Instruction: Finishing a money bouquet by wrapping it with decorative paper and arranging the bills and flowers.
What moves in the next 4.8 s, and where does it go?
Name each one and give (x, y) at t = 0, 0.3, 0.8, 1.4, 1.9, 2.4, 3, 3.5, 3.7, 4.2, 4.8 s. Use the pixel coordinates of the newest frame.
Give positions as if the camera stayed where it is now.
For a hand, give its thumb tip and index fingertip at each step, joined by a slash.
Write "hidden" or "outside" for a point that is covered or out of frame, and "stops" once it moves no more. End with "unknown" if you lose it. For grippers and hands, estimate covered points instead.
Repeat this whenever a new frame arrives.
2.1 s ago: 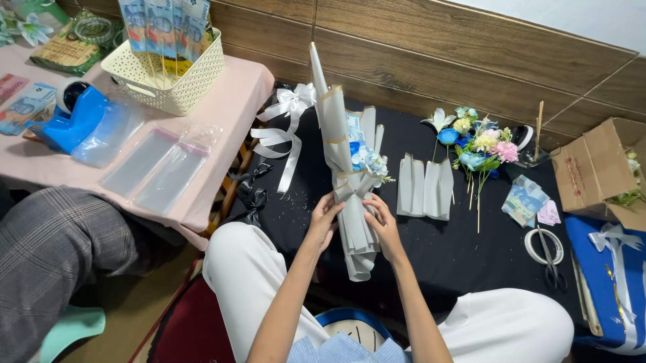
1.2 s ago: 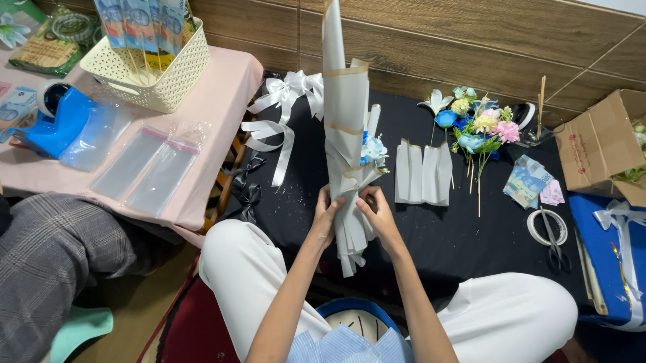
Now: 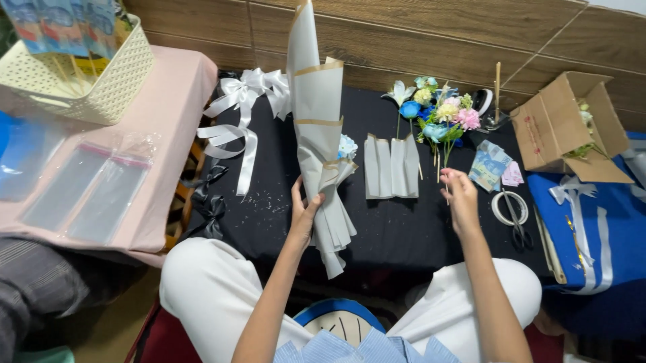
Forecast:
money bouquet wrapped in grey paper: (322, 153) (322, 156) (319, 150) (322, 150) (320, 147) (316, 146) (323, 147) (316, 145) (313, 140) stops
left hand: (324, 190)/(302, 176) (320, 191)/(306, 178) (318, 195)/(302, 176) (321, 194)/(306, 175) (322, 192)/(305, 174) (318, 192)/(301, 172) (319, 189)/(300, 172) (319, 192)/(299, 171) (318, 193)/(298, 169) (319, 194)/(288, 165) (321, 195)/(282, 165)
right hand: (450, 173)/(443, 171) (493, 144)/(493, 136) (484, 130)/(483, 134) (480, 141)/(479, 142) (482, 135)/(482, 143) (477, 144)/(480, 144) (346, 212)/(334, 184) (321, 202)/(307, 169) (319, 200)/(304, 166) (321, 199)/(305, 161) (319, 192)/(290, 173)

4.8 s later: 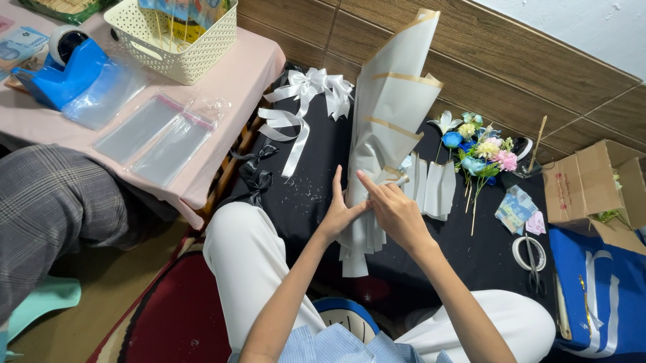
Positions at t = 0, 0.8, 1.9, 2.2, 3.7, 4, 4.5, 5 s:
money bouquet wrapped in grey paper: (382, 147) (370, 141) (369, 143) (368, 143) (385, 154) (388, 154) (394, 161) (389, 161)
left hand: (372, 200)/(338, 165) (370, 196)/(326, 162) (370, 195)/(322, 166) (370, 195)/(323, 168) (373, 207)/(339, 170) (371, 205)/(343, 172) (364, 199)/(355, 177) (363, 202)/(352, 176)
right hand: (376, 196)/(359, 171) (369, 191)/(351, 162) (367, 187)/(350, 154) (376, 190)/(390, 151) (378, 201)/(404, 182) (379, 202)/(411, 185) (380, 204)/(410, 198) (375, 202)/(409, 196)

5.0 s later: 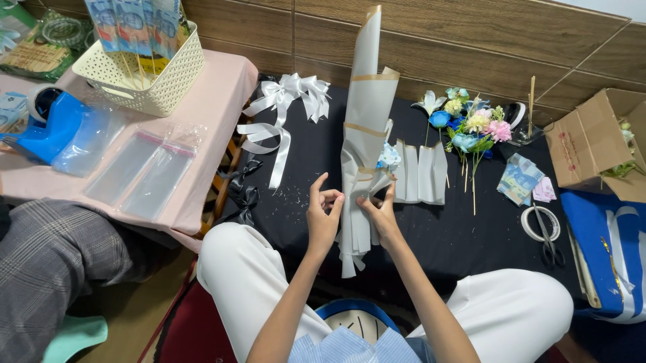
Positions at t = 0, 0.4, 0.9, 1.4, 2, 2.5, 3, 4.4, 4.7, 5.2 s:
money bouquet wrapped in grey paper: (365, 151) (365, 152) (363, 154) (364, 154) (366, 153) (362, 155) (356, 150) (359, 168) (353, 168) (352, 166)
left hand: (341, 199)/(326, 174) (339, 197)/(316, 174) (341, 197)/(310, 179) (345, 199)/(314, 184) (345, 191)/(321, 187) (357, 199)/(341, 184) (331, 195)/(341, 197) (360, 208)/(335, 202) (358, 200)/(322, 195) (341, 198)/(302, 175)
right hand: (357, 196)/(394, 183) (356, 196)/(391, 183) (355, 197)/(390, 183) (357, 198)/(392, 182) (360, 198)/(393, 184) (352, 200)/(396, 179) (378, 196)/(402, 179) (354, 209)/(379, 199) (364, 195)/(380, 199) (362, 177)/(353, 186)

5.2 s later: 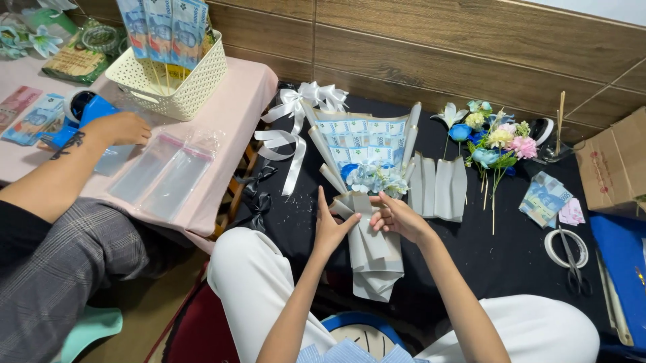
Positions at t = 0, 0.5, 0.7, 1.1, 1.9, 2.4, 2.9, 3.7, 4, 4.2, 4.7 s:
pleated grey paper with gold edge: (423, 187) (423, 187) (423, 187) (423, 187) (423, 187) (423, 187) (423, 187) (423, 187) (423, 187) (426, 193) (404, 212)
left hand: (357, 212)/(319, 186) (356, 213)/(320, 184) (356, 212)/(320, 183) (356, 212)/(320, 183) (352, 214)/(328, 183) (369, 242)/(377, 230) (371, 235)/(377, 233) (385, 237)/(375, 223) (383, 239)/(375, 223) (384, 240)/(376, 225) (406, 224)/(386, 195)
right hand: (380, 191)/(370, 200) (375, 177)/(361, 191) (370, 176)/(354, 186) (381, 176)/(364, 181) (385, 223)/(387, 219) (385, 229)/(379, 226) (430, 249)/(409, 230) (416, 234)/(409, 229) (425, 197)/(439, 188) (436, 195)/(440, 186) (412, 232)/(416, 228)

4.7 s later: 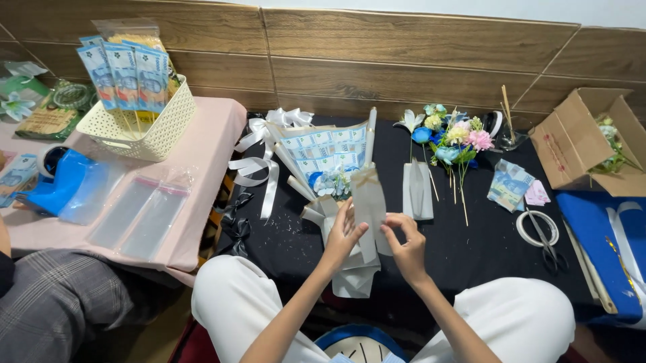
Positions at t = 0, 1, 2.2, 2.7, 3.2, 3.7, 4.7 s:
pleated grey paper with gold edge: (371, 210) (366, 247) (350, 231) stops
left hand: (371, 220)/(352, 197) (363, 236)/(361, 234) (342, 221)/(329, 205) (341, 221)/(323, 197) (341, 220)/(309, 197) (340, 219)/(312, 198) (352, 232)/(350, 222)
right hand: (381, 227)/(383, 223) (366, 237)/(367, 236) (356, 225)/(363, 225) (355, 223)/(357, 220) stops

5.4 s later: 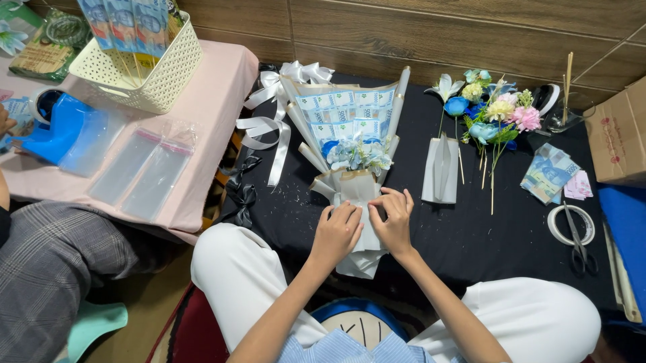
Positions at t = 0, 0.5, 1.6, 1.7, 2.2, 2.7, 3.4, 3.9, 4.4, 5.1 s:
right hand: (368, 205)/(369, 205) (368, 203)/(368, 201) (390, 187)/(381, 185) (388, 183)/(379, 184) (377, 167)/(372, 179) (379, 148)/(358, 162) (379, 195)/(373, 190) (369, 216)/(364, 205) stops

